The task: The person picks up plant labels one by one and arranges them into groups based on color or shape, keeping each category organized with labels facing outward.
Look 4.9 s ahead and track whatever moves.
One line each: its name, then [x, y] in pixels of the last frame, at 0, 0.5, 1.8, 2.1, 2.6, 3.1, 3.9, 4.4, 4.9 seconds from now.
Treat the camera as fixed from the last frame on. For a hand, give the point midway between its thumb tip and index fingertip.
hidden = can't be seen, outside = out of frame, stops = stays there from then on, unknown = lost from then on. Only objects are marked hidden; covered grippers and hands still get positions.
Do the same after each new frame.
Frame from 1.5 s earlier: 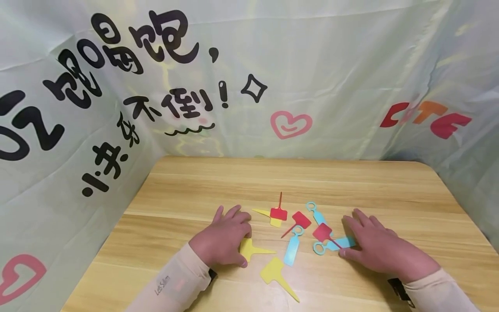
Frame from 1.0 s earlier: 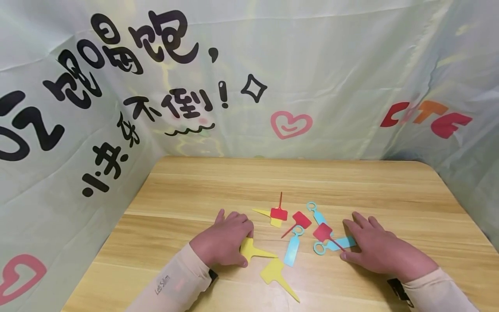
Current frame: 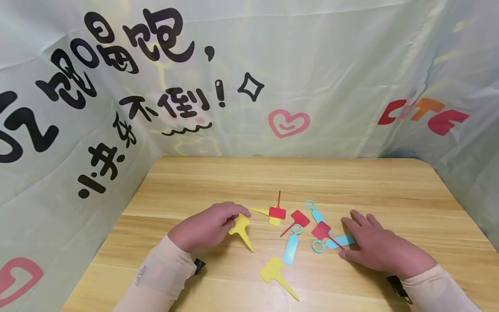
yellow T-shaped plant label: [242, 230] [211, 229] [214, 223] [211, 227] stops
yellow T-shaped plant label: [276, 274] [276, 274] [276, 274] [272, 270] [272, 265] [258, 254] [233, 232] [230, 231] [227, 229]
left hand: [246, 221] [218, 222] [215, 230] stops

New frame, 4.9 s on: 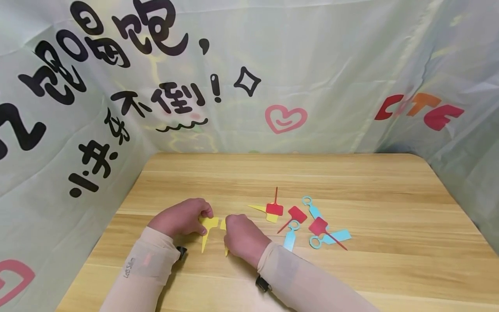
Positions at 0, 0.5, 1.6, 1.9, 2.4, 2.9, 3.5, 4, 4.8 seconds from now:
yellow T-shaped plant label: [266, 211] [266, 211] [266, 211] [255, 205] [257, 207] [260, 202] [269, 196] [261, 203] [249, 240]
red T-shaped plant label: [274, 207] [274, 207] hidden hidden hidden hidden hidden [299, 185] [297, 204]
left hand: [211, 228] [219, 226] [229, 231] stops
right hand: [234, 239] [233, 237] [270, 208] [268, 208] [268, 208] [276, 204] [284, 200] [279, 204] [264, 235]

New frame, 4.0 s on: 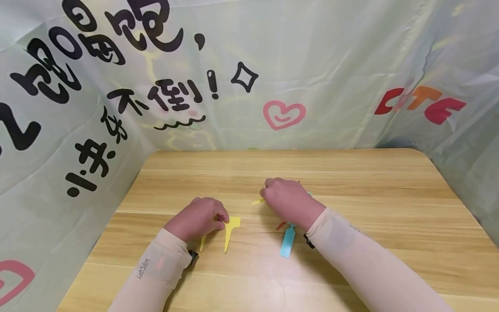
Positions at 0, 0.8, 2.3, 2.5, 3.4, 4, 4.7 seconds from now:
yellow T-shaped plant label: [260, 201] [248, 238] [248, 228] [249, 226] [255, 228] stops
red T-shaped plant label: [299, 182] [296, 200] stops
left hand: [229, 228] [229, 228] [230, 227] [235, 227] [252, 244] stops
right hand: [278, 201] [264, 232] [261, 236] [268, 231] [317, 212] [303, 197] [306, 197]

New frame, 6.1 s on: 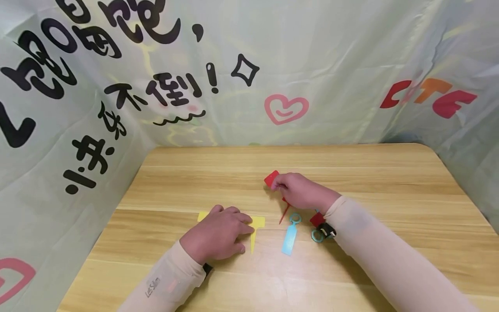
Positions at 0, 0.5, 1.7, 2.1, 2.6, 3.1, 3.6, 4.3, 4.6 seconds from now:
red T-shaped plant label: [273, 180] [253, 178] [227, 183] stops
red T-shaped plant label: [286, 207] [286, 207] [286, 207] [286, 207] [286, 207] [286, 207] [286, 207] [292, 195] [290, 201]
right hand: [280, 191] [250, 193] [238, 199] [233, 202] [231, 196] [272, 192] [307, 203] [292, 204] [291, 210]

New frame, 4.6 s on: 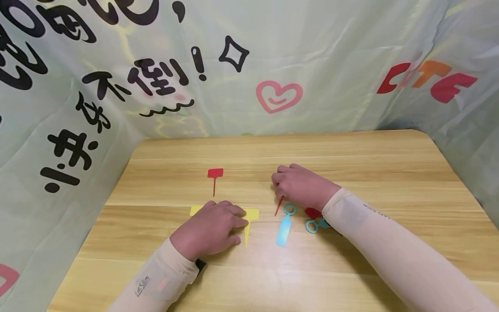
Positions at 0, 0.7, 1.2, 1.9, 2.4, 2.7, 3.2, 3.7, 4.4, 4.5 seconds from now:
red T-shaped plant label: [281, 198] [254, 185] [240, 185] [233, 185] [233, 186] [233, 185] [234, 179] stops
right hand: [285, 202] [258, 184] [245, 182] [239, 182] [238, 182] [238, 182] [274, 174] [301, 182] [330, 201] [333, 205]

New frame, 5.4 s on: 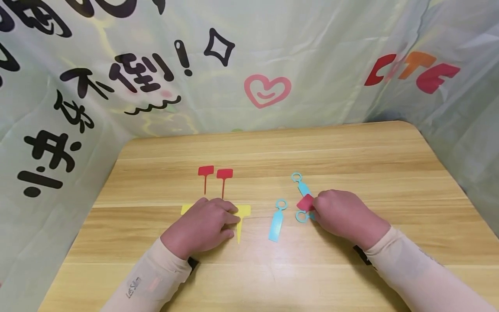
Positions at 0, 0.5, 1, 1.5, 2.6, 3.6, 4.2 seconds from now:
red T-shaped plant label: [307, 204] [308, 201] [293, 186] [265, 175] [239, 174] stops
light blue ring-top plant tag: [312, 216] [312, 214] [302, 213] [302, 213] [302, 213] hidden hidden
right hand: [325, 218] [328, 214] [314, 196] [274, 186] [251, 184] [260, 179] [284, 213]

